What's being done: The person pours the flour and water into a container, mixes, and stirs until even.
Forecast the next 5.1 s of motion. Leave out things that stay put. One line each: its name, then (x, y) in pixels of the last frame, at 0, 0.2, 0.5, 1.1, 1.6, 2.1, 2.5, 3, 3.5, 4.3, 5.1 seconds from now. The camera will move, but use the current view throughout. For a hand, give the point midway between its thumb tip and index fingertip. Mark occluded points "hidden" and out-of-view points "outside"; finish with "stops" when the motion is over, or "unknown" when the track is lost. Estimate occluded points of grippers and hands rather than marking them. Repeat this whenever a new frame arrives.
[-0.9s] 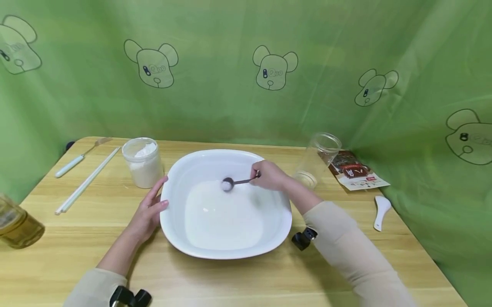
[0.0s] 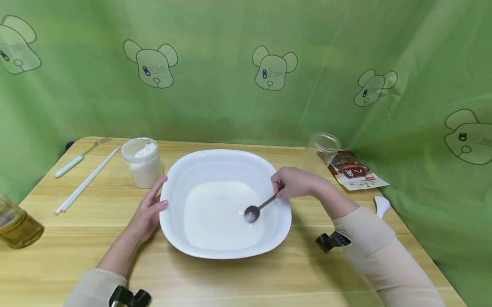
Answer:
dark brown long-handled spoon: (264, 204) (257, 188) (232, 187) (256, 205) (234, 186) (232, 199) (250, 189) (263, 176) (303, 174) (323, 199) (317, 209)
right hand: (289, 195) (280, 185) (256, 187) (281, 198) (258, 186) (255, 199) (273, 191) (293, 180) (335, 184) (353, 210) (341, 215)

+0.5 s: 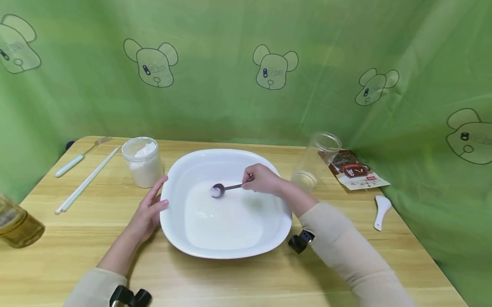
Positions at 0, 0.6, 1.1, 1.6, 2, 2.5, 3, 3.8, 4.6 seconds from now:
dark brown long-handled spoon: (232, 187) (257, 205) (234, 186) (233, 199) (251, 189) (263, 176) (303, 174) (324, 199) (318, 208)
right hand: (256, 187) (282, 198) (259, 186) (256, 198) (274, 191) (293, 180) (336, 184) (354, 210) (342, 214)

